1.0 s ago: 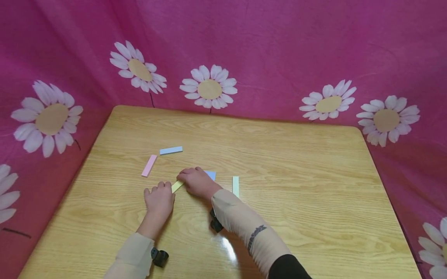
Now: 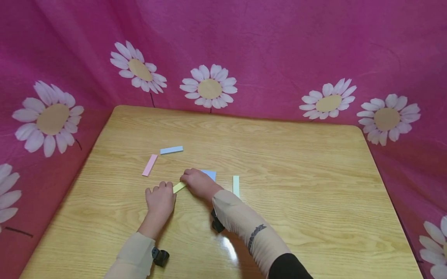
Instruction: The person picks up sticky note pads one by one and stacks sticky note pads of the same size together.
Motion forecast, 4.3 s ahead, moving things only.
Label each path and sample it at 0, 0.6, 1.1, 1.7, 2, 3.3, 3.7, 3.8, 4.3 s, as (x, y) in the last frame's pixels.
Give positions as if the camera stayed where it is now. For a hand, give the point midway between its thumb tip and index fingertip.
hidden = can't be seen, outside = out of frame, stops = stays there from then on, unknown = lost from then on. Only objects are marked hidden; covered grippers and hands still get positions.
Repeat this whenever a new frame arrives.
narrow yellow sticky note pad: (180, 186) (181, 186) (182, 185) (183, 186) (184, 185) (197, 179) (203, 179) (205, 178) (217, 178)
left hand: (177, 190) (179, 190) (181, 189) (181, 189) (182, 188) (194, 181) (200, 180) (203, 180) (213, 179)
right hand: (189, 181) (191, 180) (193, 180) (193, 179) (194, 179) (207, 175) (214, 175) (216, 174) (227, 175)

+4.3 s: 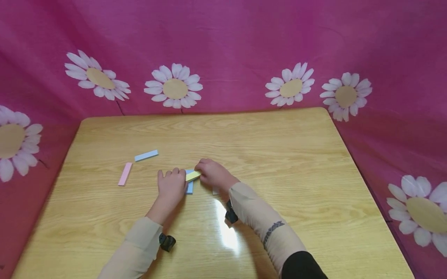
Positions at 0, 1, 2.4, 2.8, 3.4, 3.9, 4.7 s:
narrow yellow sticky note pad: (193, 176) (216, 174) (240, 175) stops
left hand: (189, 178) (212, 174) (234, 169) (236, 169) (237, 171) (239, 171) (242, 176)
right hand: (203, 172) (225, 171) (248, 176) (250, 175) (247, 179) (246, 181) (248, 175)

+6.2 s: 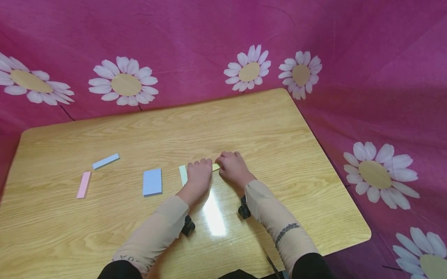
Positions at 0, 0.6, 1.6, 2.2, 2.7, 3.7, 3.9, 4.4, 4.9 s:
narrow yellow sticky note pad: (216, 167) (216, 169) (213, 170) (202, 168) stops
left hand: (211, 166) (211, 168) (212, 167) (200, 163) (188, 161) (174, 162) (171, 164) (163, 165) (151, 167)
right hand: (222, 165) (223, 167) (217, 174) (205, 161) (196, 160) (184, 161) (182, 162) (176, 163) (169, 164)

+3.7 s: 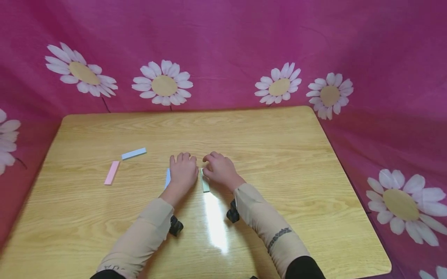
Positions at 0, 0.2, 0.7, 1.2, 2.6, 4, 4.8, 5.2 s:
narrow pink sticky note pad: (112, 173) (112, 173) (112, 173) (112, 173) (112, 173) (113, 171) (116, 172) (133, 175)
left hand: (199, 163) (196, 164) (188, 165) (177, 165) (148, 166) (119, 171) (118, 179) (133, 180)
right hand: (208, 163) (206, 164) (200, 164) (194, 164) (178, 166) (169, 165) (173, 166) (171, 169)

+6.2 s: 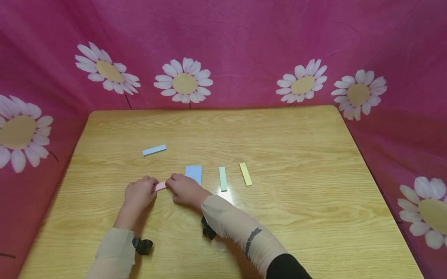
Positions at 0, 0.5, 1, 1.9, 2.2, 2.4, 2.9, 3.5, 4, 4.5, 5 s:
narrow pink sticky note pad: (161, 186) (161, 189) (160, 191) (164, 189) (170, 186) (174, 183) (188, 179) (202, 175) (211, 179) (219, 186) (225, 195)
left hand: (162, 185) (162, 187) (162, 189) (166, 187) (172, 184) (176, 182) (189, 178) (203, 173) (213, 175) (220, 179) (228, 187)
right hand: (177, 187) (175, 186) (173, 187) (177, 185) (183, 182) (187, 180) (200, 178) (213, 177) (221, 181) (227, 189) (233, 199)

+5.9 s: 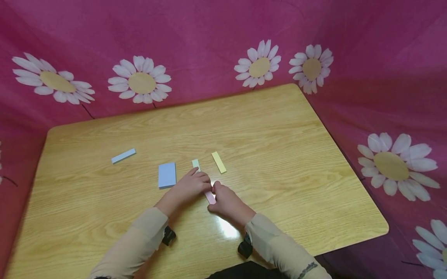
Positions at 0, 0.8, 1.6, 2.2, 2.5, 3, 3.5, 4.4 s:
left hand: (212, 187) (204, 176) (188, 166) (174, 165) (170, 164) (159, 162) (150, 162) (134, 163)
right hand: (215, 198) (213, 181) (200, 166) (184, 164) (179, 163) (173, 160) (168, 157) (159, 159)

